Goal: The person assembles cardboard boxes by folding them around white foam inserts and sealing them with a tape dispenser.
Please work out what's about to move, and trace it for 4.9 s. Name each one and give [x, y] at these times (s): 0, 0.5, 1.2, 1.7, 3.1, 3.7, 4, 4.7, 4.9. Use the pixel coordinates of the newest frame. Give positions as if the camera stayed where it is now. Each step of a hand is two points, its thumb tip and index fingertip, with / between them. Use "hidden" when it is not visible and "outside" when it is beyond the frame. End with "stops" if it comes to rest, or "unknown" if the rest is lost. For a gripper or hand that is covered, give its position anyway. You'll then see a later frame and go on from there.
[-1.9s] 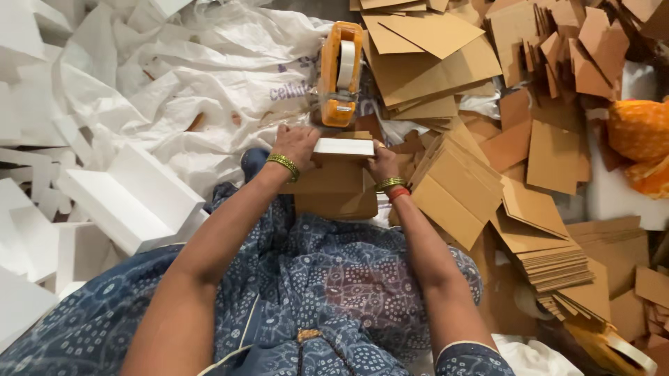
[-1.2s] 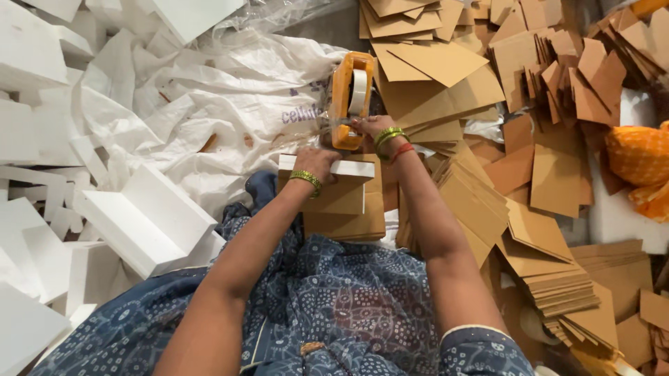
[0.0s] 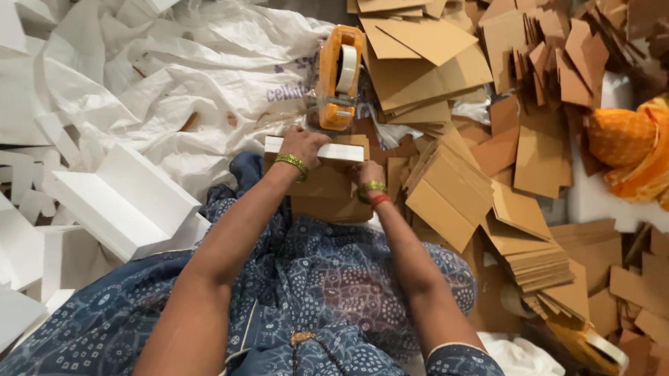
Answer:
white foam corner piece with cardboard covering: [314, 165] [319, 169] [323, 171] [324, 171] [372, 169] [372, 168] [370, 175] [376, 166] [371, 166]
left hand: [319, 159]/[330, 146] [324, 163]/[332, 150] [327, 158]/[329, 147] [317, 155]/[321, 144] [337, 167]/[346, 146] [330, 155]/[340, 143] [345, 172]/[341, 157] [347, 163]/[342, 152] [344, 162]/[334, 136]
right hand: [354, 166]/[362, 167] [349, 123]/[348, 130] [343, 148]/[348, 149] [345, 166]/[349, 148] [345, 173]/[343, 170] [357, 175]/[362, 179] [351, 127]/[353, 134] [353, 124]/[353, 130] [352, 144]/[355, 144]

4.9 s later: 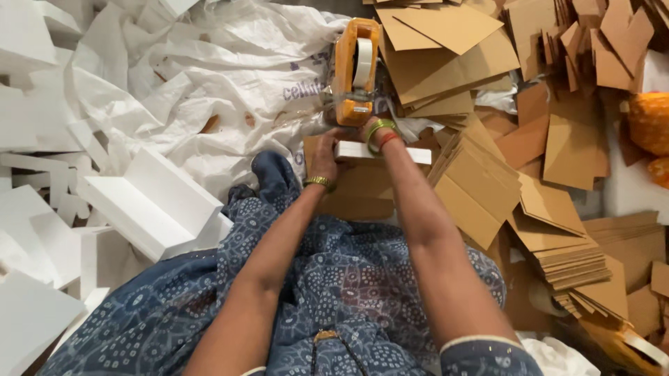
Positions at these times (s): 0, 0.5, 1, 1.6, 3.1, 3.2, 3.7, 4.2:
white foam corner piece with cardboard covering: [379, 164] [379, 168] [364, 165] [325, 161] [322, 161] [322, 161] [325, 163] [324, 171]
left hand: [351, 163]/[340, 136] [346, 160]/[336, 141] [346, 160]/[337, 133] [333, 151]/[353, 136] [335, 153]/[341, 144] [335, 154]/[341, 145] [334, 154]/[345, 147] [337, 149]/[339, 150]
right hand: [359, 140]/[362, 138] [368, 167]/[366, 147] [376, 159]/[387, 158] [362, 163]/[378, 129] [359, 171]/[360, 174] [358, 175]/[357, 175] [372, 155]/[374, 157] [357, 119]/[357, 125]

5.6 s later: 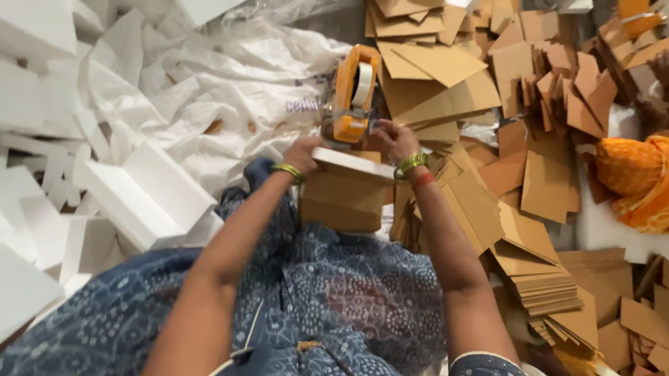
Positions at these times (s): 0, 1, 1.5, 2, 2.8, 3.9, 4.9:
white foam corner piece with cardboard covering: [350, 180] [380, 172] [377, 179] [374, 179] [374, 186] hidden hidden
white L-shaped foam insert: [148, 192] [148, 192] [148, 192] [148, 192] [148, 192] [191, 188] [492, 131]
left hand: [326, 168]/[325, 150] [343, 165]/[352, 148] [343, 163]/[345, 153] [347, 174]/[344, 161] [347, 177]/[343, 163] [173, 181]/[162, 142] [313, 185]/[319, 145]
right hand: [368, 141]/[374, 130] [353, 176]/[352, 171] [378, 160]/[378, 160] [362, 129]/[358, 133] [362, 147]/[364, 148] [565, 67]/[618, 6] [478, 157]/[502, 154]

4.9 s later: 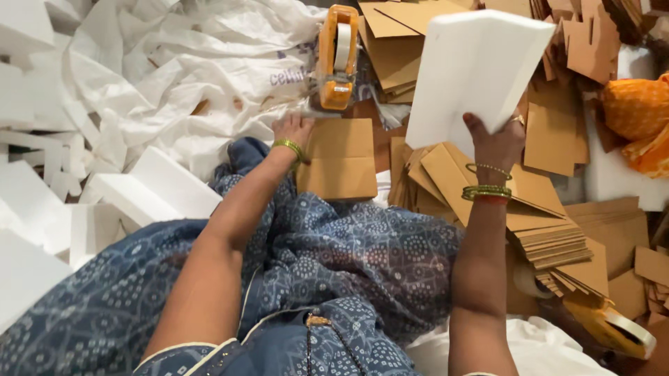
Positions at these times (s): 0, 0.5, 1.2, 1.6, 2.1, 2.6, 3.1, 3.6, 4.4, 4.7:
white L-shaped foam insert: [476, 84] [461, 86] [339, 150] [337, 142] [343, 140] [351, 141] [340, 138] [336, 136] [334, 137] [334, 126]
creased brown cardboard sheet: [338, 158] [341, 137] [335, 108] [325, 100] hidden hidden hidden hidden hidden hidden
creased brown cardboard sheet: [460, 186] [460, 186] [460, 186] [460, 186] [460, 186] [460, 186] [460, 186] [459, 140] [365, 154] [328, 145]
left hand: [308, 162]/[310, 121] [308, 158]/[315, 112] [305, 102]/[317, 96] [327, 110]/[327, 109] [317, 130]/[330, 116] [322, 137]/[333, 122] [309, 134]/[318, 118] [306, 132]/[311, 116] [309, 133]/[316, 118] [321, 140]/[322, 121]
right hand: [467, 114]/[493, 108] [457, 115]/[483, 108] [359, 150]/[354, 130] [355, 140]/[348, 106] [368, 136]/[374, 101] [369, 141]/[382, 140] [373, 125]/[374, 127] [444, 141]/[466, 108] [390, 146]/[386, 145] [336, 138]/[335, 135]

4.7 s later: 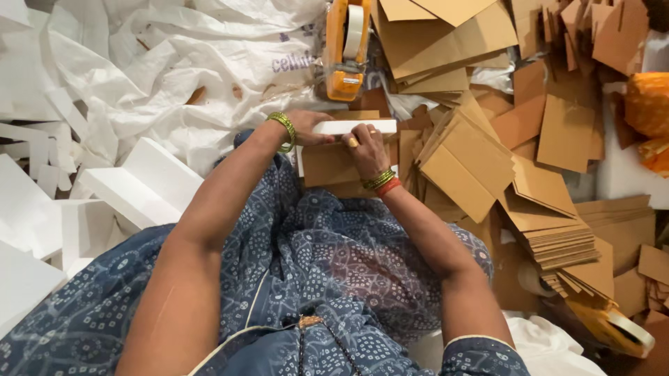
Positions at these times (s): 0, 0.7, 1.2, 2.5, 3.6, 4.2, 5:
white L-shaped foam insert: [345, 129] [348, 122] [348, 126] [323, 119] [327, 123] [333, 122] [338, 126]
creased brown cardboard sheet: [343, 162] [347, 147] [343, 153] [311, 140] [321, 144] [326, 143] [320, 159]
left hand: [330, 142]/[331, 121] [318, 134]/[327, 117] [312, 132]/[327, 117] [326, 130]/[335, 116] [324, 123]/[334, 119] [330, 120]/[331, 112] [315, 134]/[315, 111]
right hand: [347, 143]/[345, 140] [392, 136]/[406, 102] [372, 134]/[387, 108] [363, 118]/[361, 124] [359, 91]/[358, 98] [364, 111]/[361, 108] [372, 144]/[374, 129]

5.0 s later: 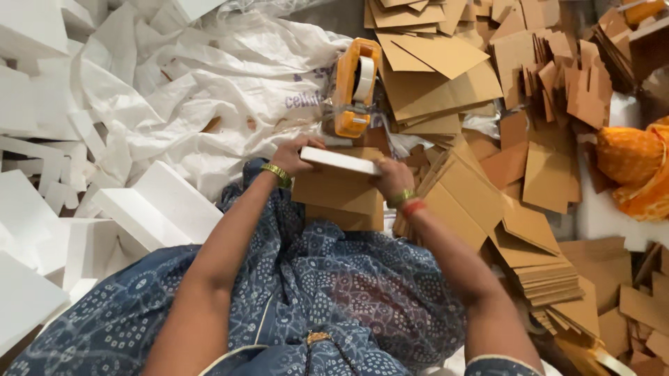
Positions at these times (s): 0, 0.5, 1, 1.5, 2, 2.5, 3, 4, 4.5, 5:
white L-shaped foam insert: [340, 162] [373, 166] [379, 164] [375, 167] [378, 164] [381, 167] [380, 170] [381, 170] [381, 171] [353, 154]
creased brown cardboard sheet: [334, 188] [361, 190] [359, 186] [365, 191] [369, 192] [368, 193] [366, 194] [365, 192] [367, 191] [350, 181]
left hand: [319, 168]/[320, 147] [348, 166]/[349, 150] [353, 163]/[353, 148] [344, 168]/[350, 151] [349, 174]/[346, 158] [350, 176]/[349, 160] [349, 176]/[342, 152] [350, 178]/[344, 158] [351, 178]/[345, 158] [343, 167]/[336, 151]
right hand: [370, 179]/[372, 166] [372, 118]/[376, 119] [360, 157]/[355, 162] [346, 172]/[344, 174] [362, 134]/[363, 138] [359, 130]/[359, 135] [354, 135]/[356, 138] [357, 131]/[357, 135] [356, 142]/[361, 143] [369, 169]/[371, 153]

